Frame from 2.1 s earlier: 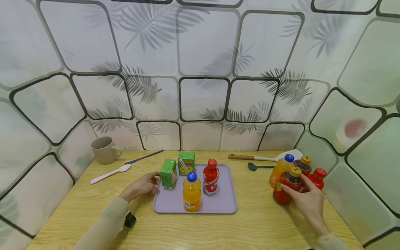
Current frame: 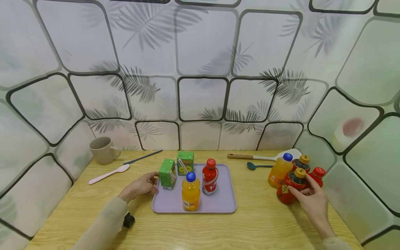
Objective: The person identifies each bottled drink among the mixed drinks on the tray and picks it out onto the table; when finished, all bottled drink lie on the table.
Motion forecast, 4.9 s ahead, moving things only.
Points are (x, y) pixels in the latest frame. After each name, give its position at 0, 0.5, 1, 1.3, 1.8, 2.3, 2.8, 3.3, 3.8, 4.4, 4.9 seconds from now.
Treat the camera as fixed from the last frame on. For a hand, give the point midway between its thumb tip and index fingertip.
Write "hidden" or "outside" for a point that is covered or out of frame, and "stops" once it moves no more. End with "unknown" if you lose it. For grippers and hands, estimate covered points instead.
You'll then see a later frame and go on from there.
red bottle with red cap and attached straw: (210, 177) (210, 177) (210, 177) (210, 177) (210, 177) (210, 177) (210, 177) (210, 177) (210, 177) (219, 173) (228, 171)
right hand: (296, 178) (302, 174) (284, 175) (268, 174) (247, 174) (227, 174) (215, 172) (210, 170) (208, 171) (217, 168) (228, 166)

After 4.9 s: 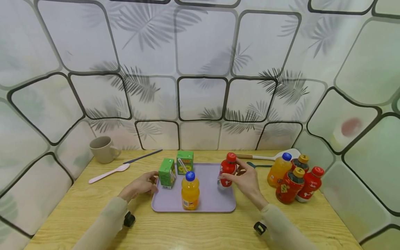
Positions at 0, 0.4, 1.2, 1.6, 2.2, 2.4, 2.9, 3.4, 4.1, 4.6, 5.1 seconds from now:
red bottle with red cap and attached straw: (227, 171) (235, 171) (249, 173) (254, 173) (259, 172) (261, 172) (261, 170) (262, 169) stops
right hand: (227, 166) (235, 165) (248, 166) (253, 166) (259, 166) (261, 165) (261, 163) (262, 162) (266, 159) stops

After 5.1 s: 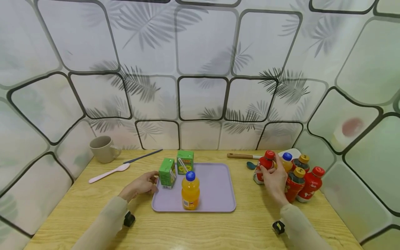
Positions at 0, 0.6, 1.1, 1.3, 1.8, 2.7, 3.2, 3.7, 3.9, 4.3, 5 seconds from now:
orange juice bottle with blue cap: (191, 192) (191, 192) (191, 192) (191, 192) (191, 192) (190, 192) (192, 192) (204, 187) (212, 185) (221, 185) (237, 184)
right hand: (268, 157) (268, 156) (244, 163) (235, 167) (213, 180) (192, 183) (190, 182) (203, 177) (211, 175) (222, 175) (239, 174)

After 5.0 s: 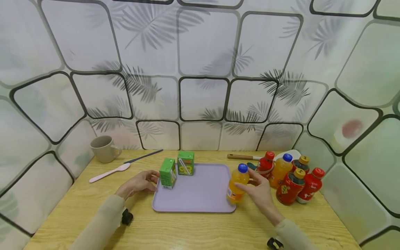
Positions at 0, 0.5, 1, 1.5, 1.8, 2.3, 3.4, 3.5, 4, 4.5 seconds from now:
orange juice bottle with blue cap: (238, 185) (250, 184) (264, 184) (270, 184) stops
left hand: (159, 183) (159, 182) (159, 182) (159, 183) (159, 183) (159, 183) (152, 167) (152, 164) (167, 157) (186, 158)
right hand: (240, 174) (253, 173) (267, 173) (272, 172) (272, 173) (276, 173) (273, 169) (264, 169) (233, 166) (221, 165)

